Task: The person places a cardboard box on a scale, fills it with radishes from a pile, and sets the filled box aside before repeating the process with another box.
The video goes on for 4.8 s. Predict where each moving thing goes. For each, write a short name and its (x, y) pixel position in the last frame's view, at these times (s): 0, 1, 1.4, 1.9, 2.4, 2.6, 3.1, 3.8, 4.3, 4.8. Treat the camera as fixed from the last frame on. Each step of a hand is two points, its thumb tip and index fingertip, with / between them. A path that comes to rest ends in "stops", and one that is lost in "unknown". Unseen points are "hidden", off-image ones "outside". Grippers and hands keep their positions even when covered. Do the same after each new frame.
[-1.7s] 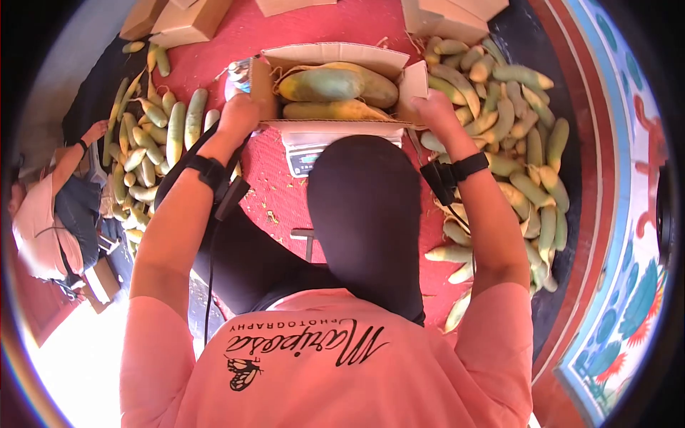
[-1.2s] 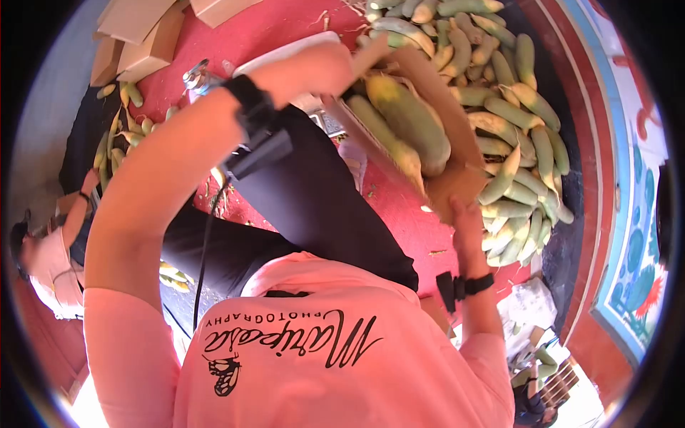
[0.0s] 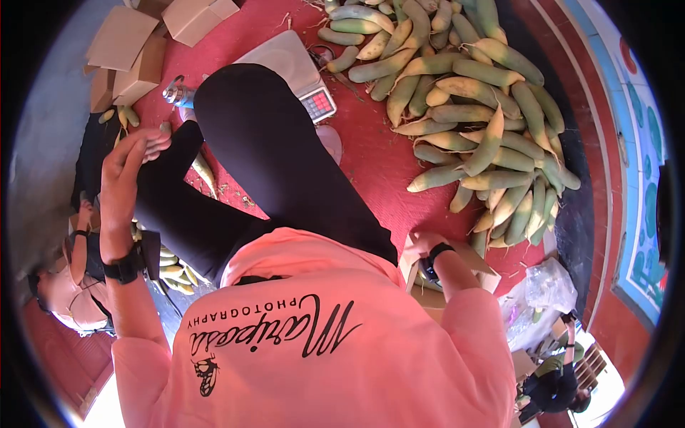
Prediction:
open cardboard box of radishes: (447, 280) (471, 276) hidden hidden hidden hidden hidden hidden hidden hidden
open cardboard box: outside outside outside outside outside outside outside (218, 66) (238, 78) (241, 79)
left hand: (142, 139)/(159, 135) (122, 168)/(135, 162) (125, 176)/(119, 163) (131, 168)/(121, 155) (130, 161)/(125, 157) (130, 165)/(126, 161) (129, 177)/(121, 163) (126, 189)/(118, 177) (127, 181)/(120, 169) (129, 174)/(125, 165)
right hand: (408, 248)/(418, 238) (413, 264)/(420, 253) (377, 124)/(383, 123) (311, 15)/(318, 10) outside outside outside outside (304, 27)/(302, 8) (342, 46)/(342, 50)

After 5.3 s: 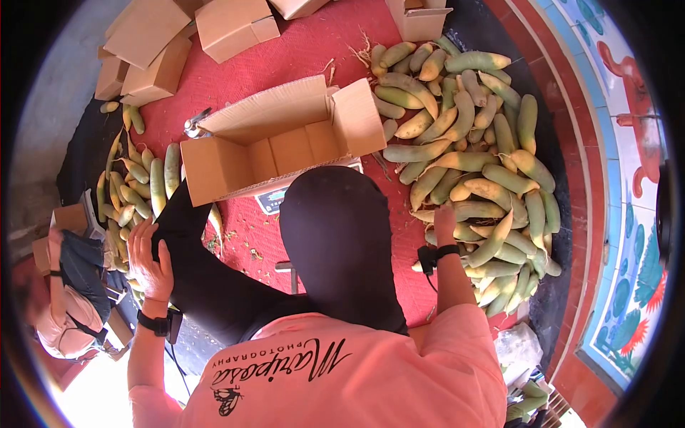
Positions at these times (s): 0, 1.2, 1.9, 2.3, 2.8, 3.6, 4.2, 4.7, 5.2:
green radish with yellow tip: hidden (415, 221) (440, 181) (157, 56) (263, 142) (257, 153) (278, 149) (284, 146) (274, 143)
left hand: (159, 240)/(153, 225) (158, 245)/(156, 234) (155, 246)/(150, 236) (159, 247)/(152, 237) (159, 250)/(151, 240) (159, 243)/(154, 234) (163, 242)/(157, 232) stops
right hand: (437, 211)/(441, 208) (410, 238)/(414, 227) (441, 190)/(443, 181) (192, 88)/(195, 16) (282, 154)/(272, 141) (261, 140)/(267, 133) (269, 163)/(274, 151) (262, 140)/(265, 135) (329, 161)/(327, 150)

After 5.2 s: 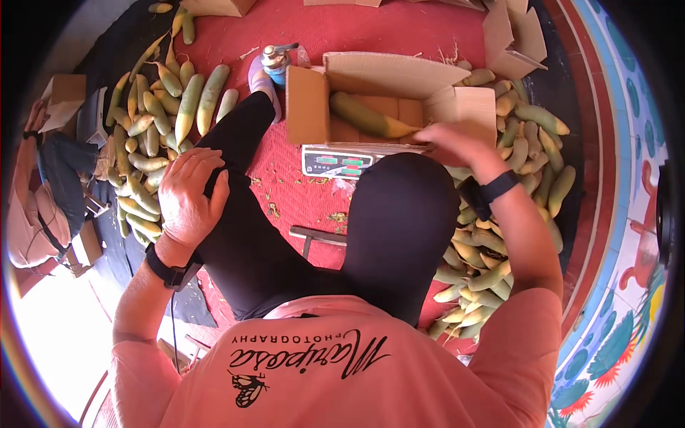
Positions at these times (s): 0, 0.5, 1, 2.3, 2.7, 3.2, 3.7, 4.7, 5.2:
long curved green-yellow radish: (520, 276) (520, 276) (520, 276) (499, 85) (369, 106) (373, 125) stops
tapered green radish with long root: hidden hidden hidden hidden hidden hidden (489, 241) (432, 108) (374, 100)
left hand: (220, 173)/(218, 163) (229, 171)/(228, 165) (232, 170)/(232, 164) (223, 177)/(218, 170) (212, 179)/(207, 170) (215, 175)/(211, 166) (216, 173)/(217, 169) (221, 175)/(219, 168) (212, 177)/(211, 170)
right hand: (423, 157)/(420, 145) (404, 156)/(406, 155) (485, 221)/(493, 214) (564, 120)/(572, 117) (408, 86)/(417, 91) (402, 124)/(399, 113) (438, 214)/(438, 216) (469, 157)/(475, 116) (431, 119)/(422, 108)

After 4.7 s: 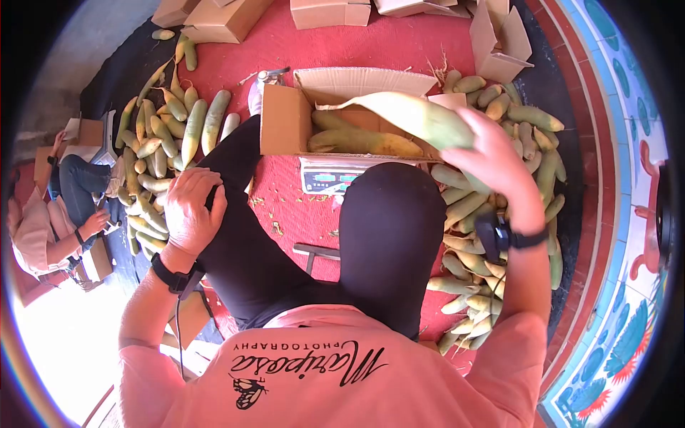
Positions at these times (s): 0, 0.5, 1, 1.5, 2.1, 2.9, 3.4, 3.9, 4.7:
tapered green radish with long root: (412, 116) (365, 116) (365, 116) (365, 116) (365, 116) (365, 116) (365, 116) hidden hidden
plump green radish with yellow tip: (464, 208) (464, 208) (464, 208) (460, 208) (421, 121) (365, 106) stops
thick green radish with yellow tip: (509, 231) (509, 231) (509, 231) (509, 231) (509, 231) (509, 231) (501, 221) (501, 116) (356, 123)
left hand: (218, 187)/(217, 181) (210, 189)/(210, 184) (217, 187)/(218, 182) (226, 183)/(227, 178) (223, 187)/(222, 181) (227, 187)/(228, 180) (233, 184)/(233, 178) (228, 185)/(226, 179) (221, 187)/(221, 181)
right hand: (446, 156)/(452, 117) (411, 127)/(403, 117) (450, 226)/(455, 226) (447, 205)/(445, 213) (448, 166)/(459, 142) (480, 225)/(488, 220) (495, 226)/(503, 215) (503, 137)/(519, 100) (472, 232)/(474, 230)

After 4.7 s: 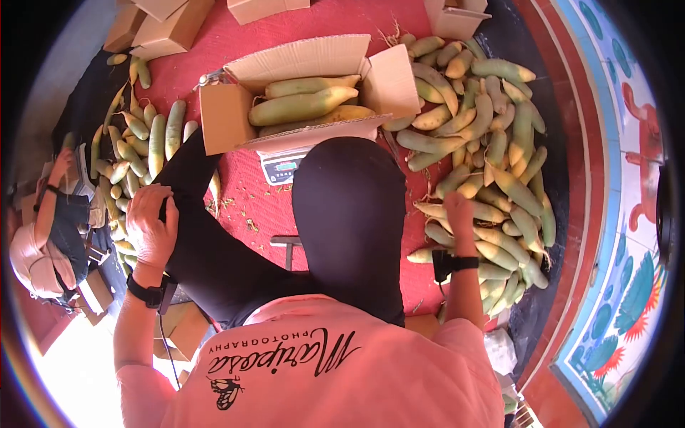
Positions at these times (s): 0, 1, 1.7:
right hand: (447, 198)/(449, 195) (506, 187)/(507, 177) (464, 189)/(487, 177)

